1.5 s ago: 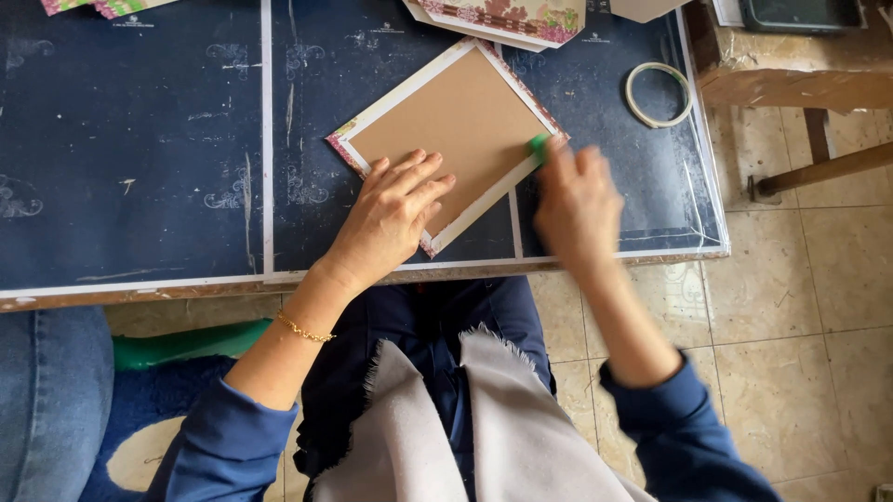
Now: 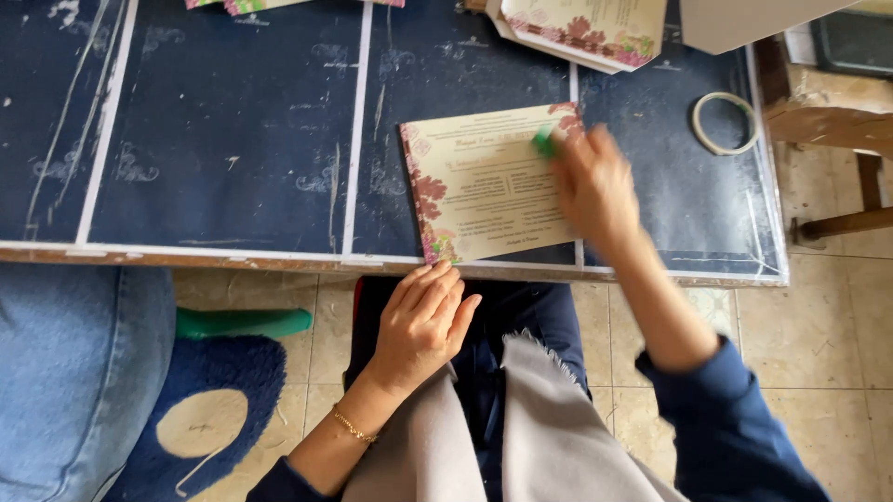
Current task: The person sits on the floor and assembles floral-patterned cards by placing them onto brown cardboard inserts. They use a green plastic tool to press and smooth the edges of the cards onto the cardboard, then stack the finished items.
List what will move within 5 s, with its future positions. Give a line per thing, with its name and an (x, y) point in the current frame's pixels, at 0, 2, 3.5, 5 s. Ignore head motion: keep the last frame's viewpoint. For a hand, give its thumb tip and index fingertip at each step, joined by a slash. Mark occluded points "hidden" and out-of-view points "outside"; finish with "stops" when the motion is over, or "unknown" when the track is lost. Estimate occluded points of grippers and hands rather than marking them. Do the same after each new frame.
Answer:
green plastic smoothing tool: (553, 148) (671, 172) (602, 147) (490, 264)
floral card with cardboard insert: (495, 183) outside stops
right hand: (554, 164)/(552, 140) (666, 179)/(677, 155) (584, 168)/(592, 140) (498, 270)/(495, 249)

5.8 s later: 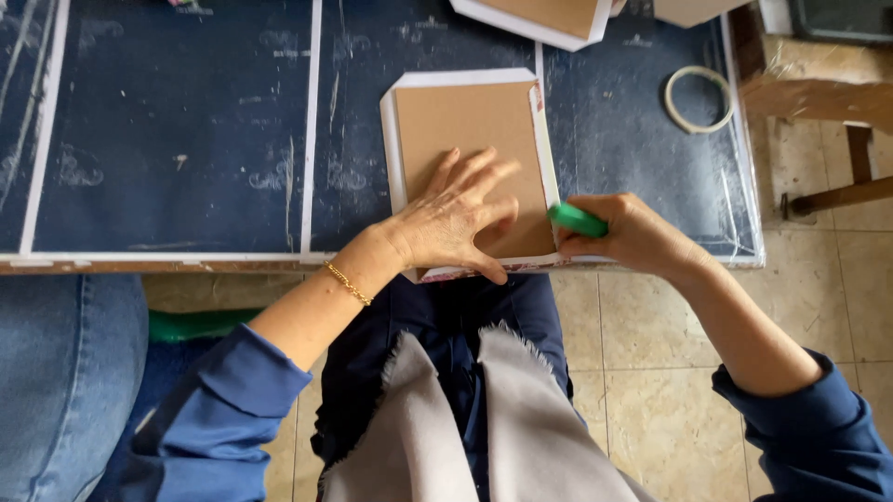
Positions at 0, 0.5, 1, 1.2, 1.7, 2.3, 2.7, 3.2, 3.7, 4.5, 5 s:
green plastic smoothing tool: (586, 223) (584, 166) (500, 218) (581, 156) (519, 266) (614, 209) (582, 153) (596, 128) (557, 229) (575, 258) (605, 266)
floral card with cardboard insert: (469, 174) (461, 132) (464, 127) (459, 124) (496, 149) (487, 199) (482, 131) (475, 138) (489, 146) (508, 168) (505, 176)
left hand: (511, 284)/(503, 220) (547, 198)/(528, 129) (499, 227)/(499, 169) (489, 210)/(497, 174) (436, 138)/(426, 108) (528, 280)/(523, 211) (535, 196)/(520, 124) (495, 205)/(496, 163) (408, 157)/(427, 130) (430, 235)/(435, 238) (514, 275)/(521, 264)
right hand: (557, 248)/(579, 226) (585, 176)/(585, 150) (518, 222)/(514, 190) (564, 181)/(568, 150) (503, 287)/(528, 242) (591, 234)/(609, 210) (580, 172)/(582, 141) (578, 152)/(583, 121) (536, 245)/(548, 208) (595, 252)/(579, 239) (590, 270)/(586, 257)

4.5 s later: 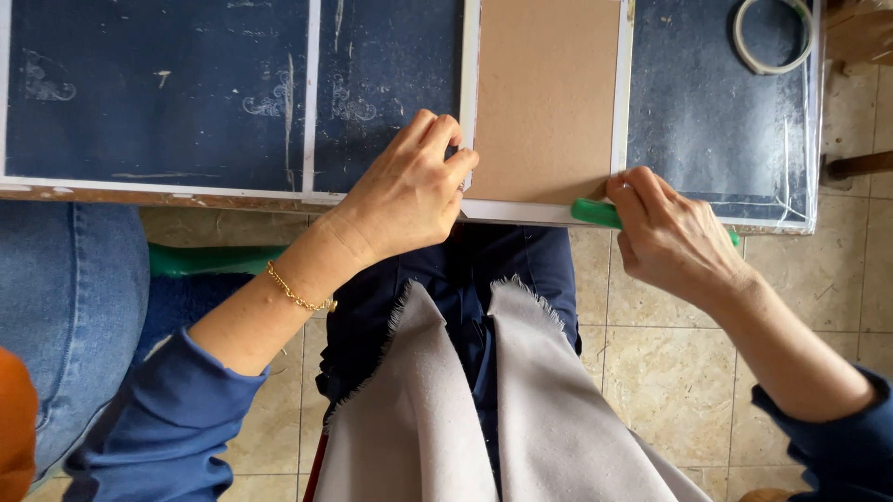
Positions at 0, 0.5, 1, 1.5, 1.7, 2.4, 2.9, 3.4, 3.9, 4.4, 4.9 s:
green plastic smoothing tool: (608, 216) (639, 227) (705, 94) (612, 122) (618, 117) (490, 183) (713, 145) (490, 21) (641, 15) (698, 81) (702, 83)
floral card with cardboard insert: (544, 106) (538, 116) (512, 53) (509, 48) (503, 55) (511, 52) (548, 144) (541, 154) (544, 150) (394, 19) outside
left hand: (450, 180)/(455, 184) (537, 231)/(548, 220) (591, 152)/(585, 73) (553, 171)/(563, 104) (529, 179)/(535, 119) outside (480, 233)/(496, 226) (476, 252)/(480, 234) (496, 290)/(480, 293) (321, 124)/(318, 87) outside
right hand: (632, 211)/(616, 195) (621, 230)/(620, 215) (683, 122)/(698, 91) (607, 146)/(617, 111) (612, 143)/(625, 101) (504, 203)/(493, 161) (687, 165)/(689, 127) (490, 45)/(480, 18) (647, 41)/(643, 4) (694, 105)/(702, 67) (699, 100)/(714, 64)

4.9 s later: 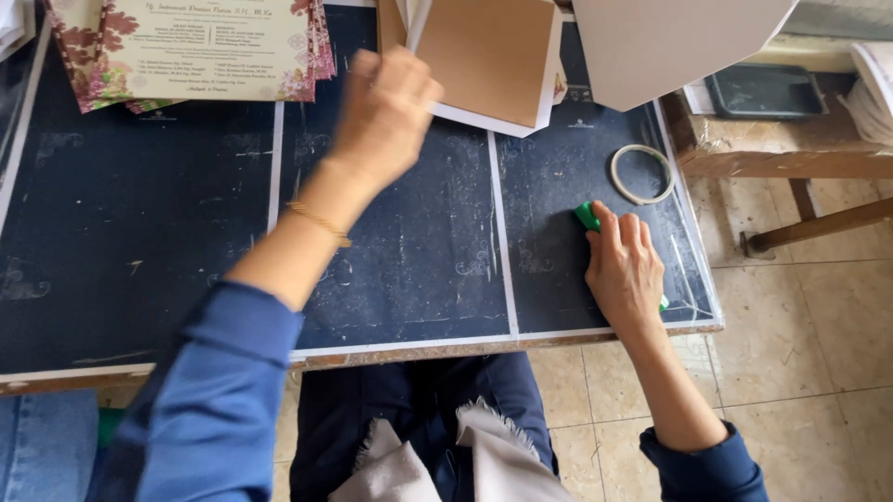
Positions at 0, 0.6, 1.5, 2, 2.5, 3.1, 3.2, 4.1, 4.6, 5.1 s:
green plastic smoothing tool: (593, 220) (592, 221) (524, 266) (526, 262) (435, 334) (475, 330) (521, 337) (581, 261) (563, 205) (474, 278)
floral card with cardboard insert: (486, 56) (469, 285) (420, 226) (415, 239) (408, 232) (420, 235) (434, 254) (457, 269) (441, 227) (428, 239)
left hand: (397, 99)/(424, 88) (483, 369)/(488, 352) (501, 293)/(496, 247) (459, 323)/(455, 276) (438, 292)/(455, 277) (384, 199)/(383, 165) (391, 230)/(385, 201) (506, 333)/(503, 261) (511, 271)/(490, 205) (449, 317)/(447, 259)
right hand: (595, 233)/(598, 207) (588, 232)/(596, 205) (529, 284)/(526, 256) (522, 288)/(522, 259) (445, 352)/(438, 320) (486, 353)/(471, 317) (524, 353)/(513, 315) (564, 282)/(576, 250) (564, 223)/(566, 200) (491, 281)/(488, 258)

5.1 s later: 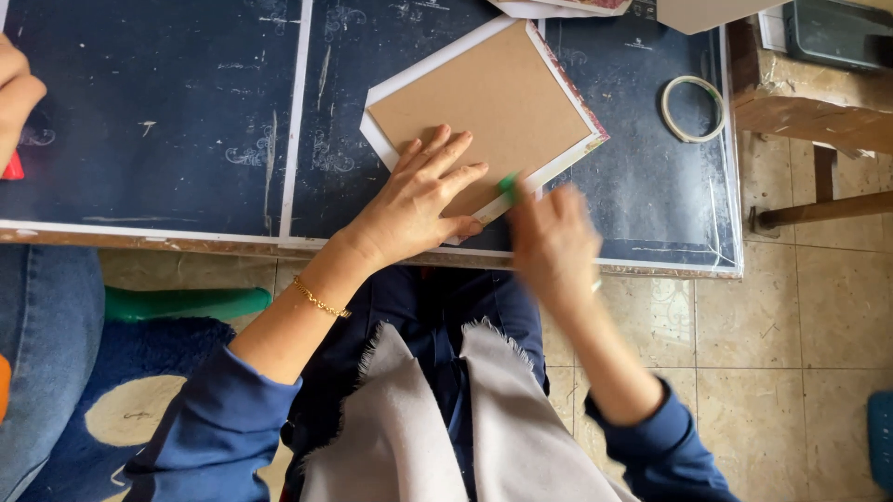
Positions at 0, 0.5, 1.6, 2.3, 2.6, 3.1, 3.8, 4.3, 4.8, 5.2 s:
green plastic smoothing tool: (512, 191) (444, 224) (582, 261) (583, 171) (591, 164) (476, 228) (595, 299) (642, 186) (600, 145) (581, 151)
floral card with cardboard insert: (484, 128) (484, 121) (479, 166) (472, 125) (470, 124) (476, 122) (504, 205) (490, 167) (477, 137) (480, 134)
left hand: (480, 229)/(485, 169) (452, 141)/(467, 136) (494, 284)/(492, 247) (554, 198)/(544, 140) (501, 230)/(509, 175) (490, 172)/(502, 166) (508, 266)/(511, 235) (535, 251)/(533, 178) (538, 203)/(530, 134) (471, 239)/(479, 180)
right hand: (528, 196)/(530, 171) (460, 240)/(459, 207) (564, 263)/(572, 259) (577, 187)/(585, 156) (579, 186)/(587, 156) (485, 246)/(489, 209) (596, 287)/(589, 269) (612, 208)/(648, 185) (586, 170)/(592, 141) (570, 176)/(581, 153)

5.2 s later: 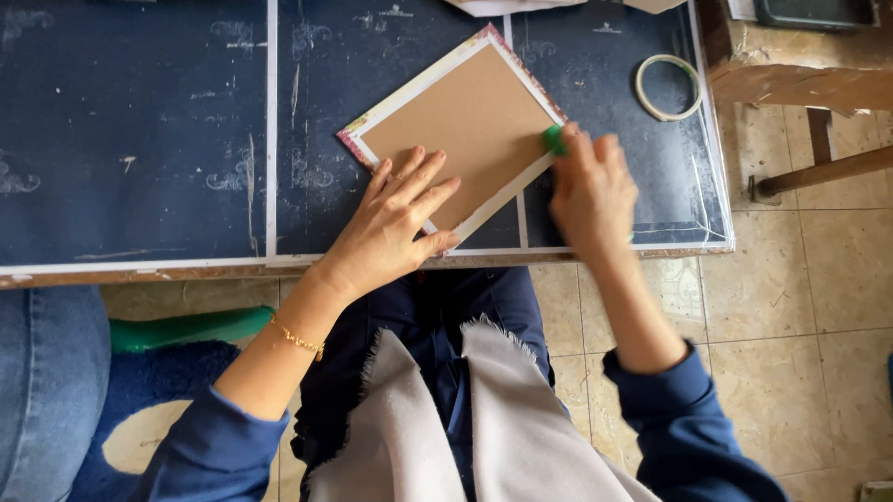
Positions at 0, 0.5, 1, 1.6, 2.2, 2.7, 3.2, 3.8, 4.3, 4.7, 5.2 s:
green plastic smoothing tool: (558, 144) (478, 200) (433, 308) (393, 135) (582, 101) (530, 161) (605, 148) (604, 142) (604, 140) (627, 148) (619, 183)
floral card with cardboard insert: (458, 137) (456, 140) (570, 84) (486, 190) (487, 191) (414, 264) outside outside stops
floral card with cardboard insert: outside outside outside outside outside outside outside outside outside (448, 212) (442, 202)
left hand: (457, 241)/(460, 183) (437, 197)/(453, 180) (442, 152)/(444, 142) (432, 280)/(429, 267) (428, 281)/(428, 268) (432, 330)/(440, 308) outside/(313, 47) outside outside (406, 307)/(440, 276) (490, 295)/(484, 243)
right hand: (550, 170)/(558, 145) (495, 213)/(494, 186) (443, 319)/(423, 290) (400, 143)/(387, 126) (581, 113)/(580, 92) (545, 171)/(537, 141) (601, 157)/(612, 132) (604, 154)/(611, 128) (601, 152)/(613, 126) (619, 164)/(635, 136) (615, 195)/(626, 171)

